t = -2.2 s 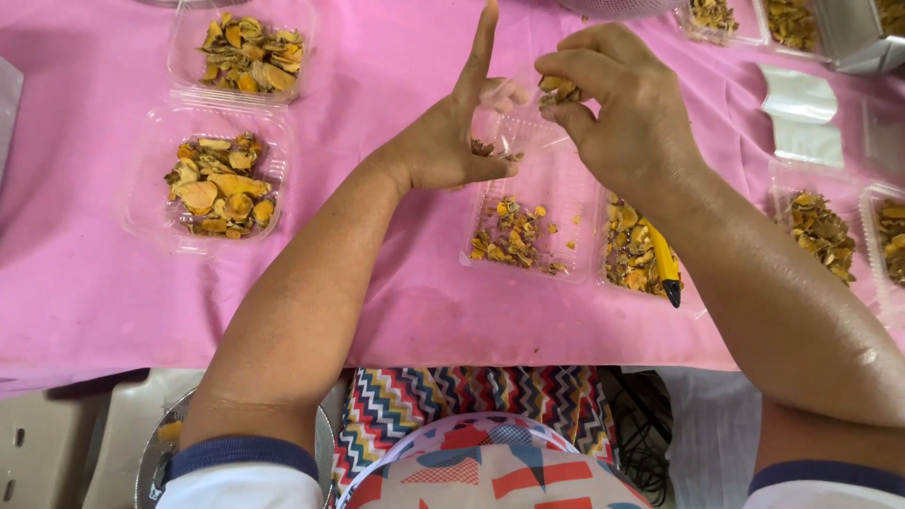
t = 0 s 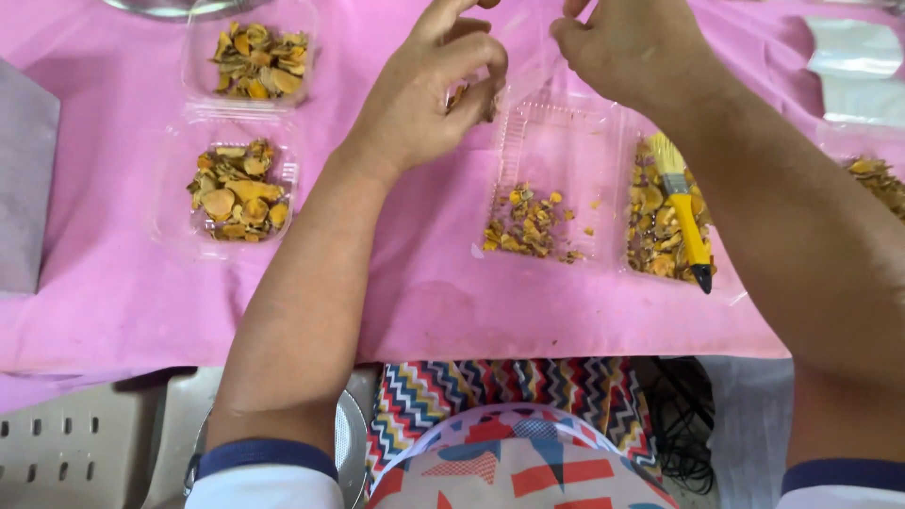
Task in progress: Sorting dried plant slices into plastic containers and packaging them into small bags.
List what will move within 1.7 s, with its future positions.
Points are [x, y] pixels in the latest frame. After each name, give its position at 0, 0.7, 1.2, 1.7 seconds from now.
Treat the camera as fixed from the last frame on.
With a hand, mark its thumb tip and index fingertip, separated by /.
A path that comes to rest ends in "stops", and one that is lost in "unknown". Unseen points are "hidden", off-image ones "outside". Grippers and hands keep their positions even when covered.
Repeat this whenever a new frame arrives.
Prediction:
small clear plastic bag: [495, 78] [501, 112] [475, 93] [477, 93]
left hand: [484, 85]/[492, 87] [483, 89]/[505, 92] [506, 129]/[512, 8] [489, 163]/[452, 3]
right hand: [561, 30]/[567, 27] [551, 212]/[526, 158] [530, 102]/[524, 69] [515, 50]/[501, 55]

